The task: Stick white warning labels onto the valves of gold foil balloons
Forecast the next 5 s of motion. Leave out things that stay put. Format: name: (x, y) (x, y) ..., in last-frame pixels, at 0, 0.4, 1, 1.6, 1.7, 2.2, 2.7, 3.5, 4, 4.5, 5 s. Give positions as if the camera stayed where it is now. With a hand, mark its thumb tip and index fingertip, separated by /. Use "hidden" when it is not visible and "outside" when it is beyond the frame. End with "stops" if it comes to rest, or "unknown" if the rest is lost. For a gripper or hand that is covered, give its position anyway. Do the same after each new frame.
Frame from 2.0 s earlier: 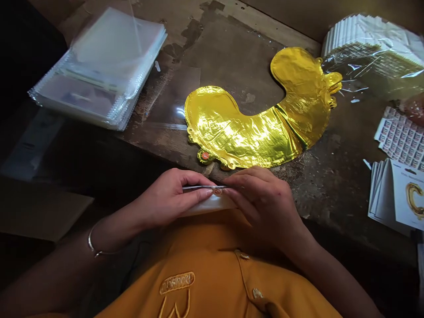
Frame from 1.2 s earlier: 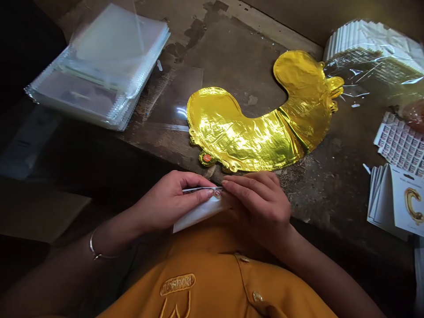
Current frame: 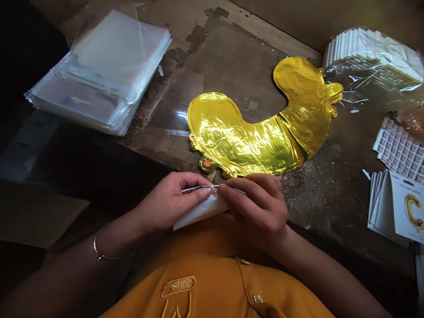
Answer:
white warning label sheet, nearly used up: (203, 206) (203, 209) (218, 194) (215, 190) (215, 191) (215, 190) (215, 192) (217, 196) (220, 196) (221, 196) (221, 192)
gold foil C balloon: (266, 146) (266, 146) (266, 146) (266, 146) (266, 146) (266, 146) (266, 146) (280, 136) (285, 139) (298, 118) (307, 102)
left hand: (215, 191)/(217, 193) (217, 192)/(216, 194) (202, 186)/(209, 187) (202, 183)/(211, 182) (202, 182)/(210, 182) (202, 181)/(210, 181) (201, 183)/(207, 184) (215, 179)/(215, 181) (215, 180)/(213, 185) (211, 179)/(216, 184) (223, 187)/(223, 185)
right hand: (227, 196)/(222, 190) (229, 201)/(222, 199) (242, 145)/(242, 148) (221, 151)/(221, 155) (220, 151)/(221, 155) (218, 151)/(222, 151) (221, 171)/(214, 160) (228, 139)/(237, 157) (231, 165)/(226, 162) unknown

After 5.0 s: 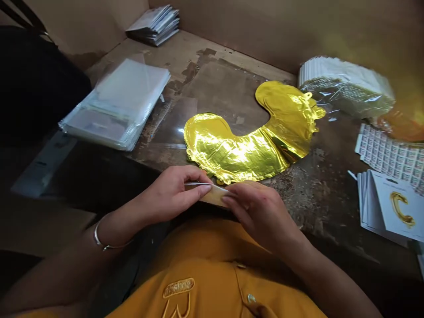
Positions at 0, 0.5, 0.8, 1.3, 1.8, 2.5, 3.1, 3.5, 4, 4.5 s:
white warning label sheet, nearly used up: (212, 193) (212, 200) (211, 202) (204, 205) (202, 204) (205, 202) (213, 194) stops
left hand: (212, 187)/(213, 186) (207, 190)/(207, 193) (207, 194)/(204, 199) (207, 192)/(207, 199) (206, 188)/(206, 199) (204, 188)/(205, 198) (200, 181)/(205, 179) (197, 182)/(205, 176) stops
right hand: (225, 200)/(226, 198) (229, 200)/(231, 205) (229, 196)/(229, 197) (212, 190)/(210, 187) (214, 198)/(210, 192) (219, 196)/(214, 195) (215, 158)/(217, 163) (213, 160)/(214, 166) (213, 161)/(214, 167) (227, 154)/(225, 150)

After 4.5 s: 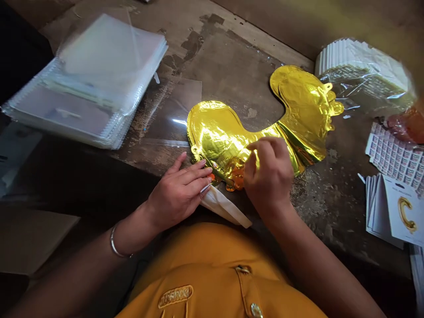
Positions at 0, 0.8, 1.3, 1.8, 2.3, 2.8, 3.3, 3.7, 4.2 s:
white warning label sheet, nearly used up: (223, 206) (221, 208) (223, 211) (226, 209) (223, 210) (216, 216) (211, 220) (211, 216) (216, 213)
gold foil C balloon: (244, 146) (262, 144) (270, 147) (290, 125) (306, 108) stops
left hand: (207, 186)/(215, 181) (205, 191)/(210, 189) (218, 189)/(218, 188) (211, 188)/(216, 188) (224, 197)/(223, 202) (220, 203)/(214, 204) (218, 205)/(210, 204) (204, 188)/(207, 207) (211, 199)/(209, 206)
right hand: (241, 155)/(239, 149) (229, 166)/(224, 167) (228, 166)/(232, 164) unknown

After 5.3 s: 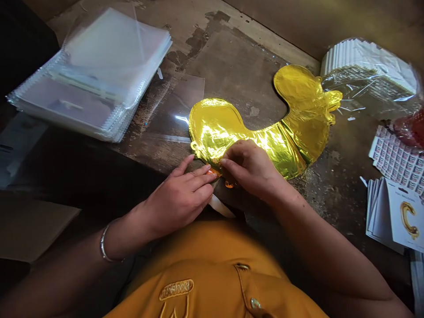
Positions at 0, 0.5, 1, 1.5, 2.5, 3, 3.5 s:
gold foil C balloon: (262, 140) (262, 140) (262, 140) (262, 140) (277, 144) (277, 143) (302, 99)
left hand: (210, 193)/(212, 192) (211, 193)/(211, 192) (210, 193)/(212, 192) (200, 194)/(203, 195) (216, 191)/(215, 189) (221, 185)/(216, 186) (214, 182)/(215, 185)
right hand: (223, 160)/(227, 168) (222, 161)/(225, 169) (219, 161)/(225, 166) (221, 179)/(212, 167) (228, 153)/(234, 162) (245, 155)/(238, 162) (317, 110)/(316, 113)

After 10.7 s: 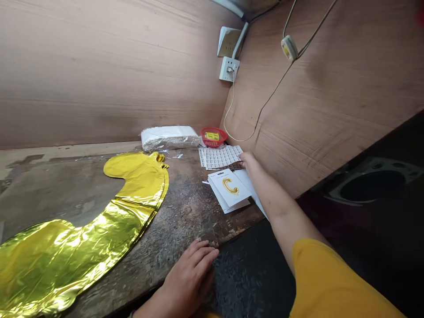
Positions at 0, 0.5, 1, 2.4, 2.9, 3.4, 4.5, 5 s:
full sheet of white warning labels: (222, 155) (217, 155) (219, 150) outside outside outside outside outside
left hand: (207, 269)/(220, 254) (209, 269)/(220, 254) (178, 238)/(199, 225) outside outside outside outside outside

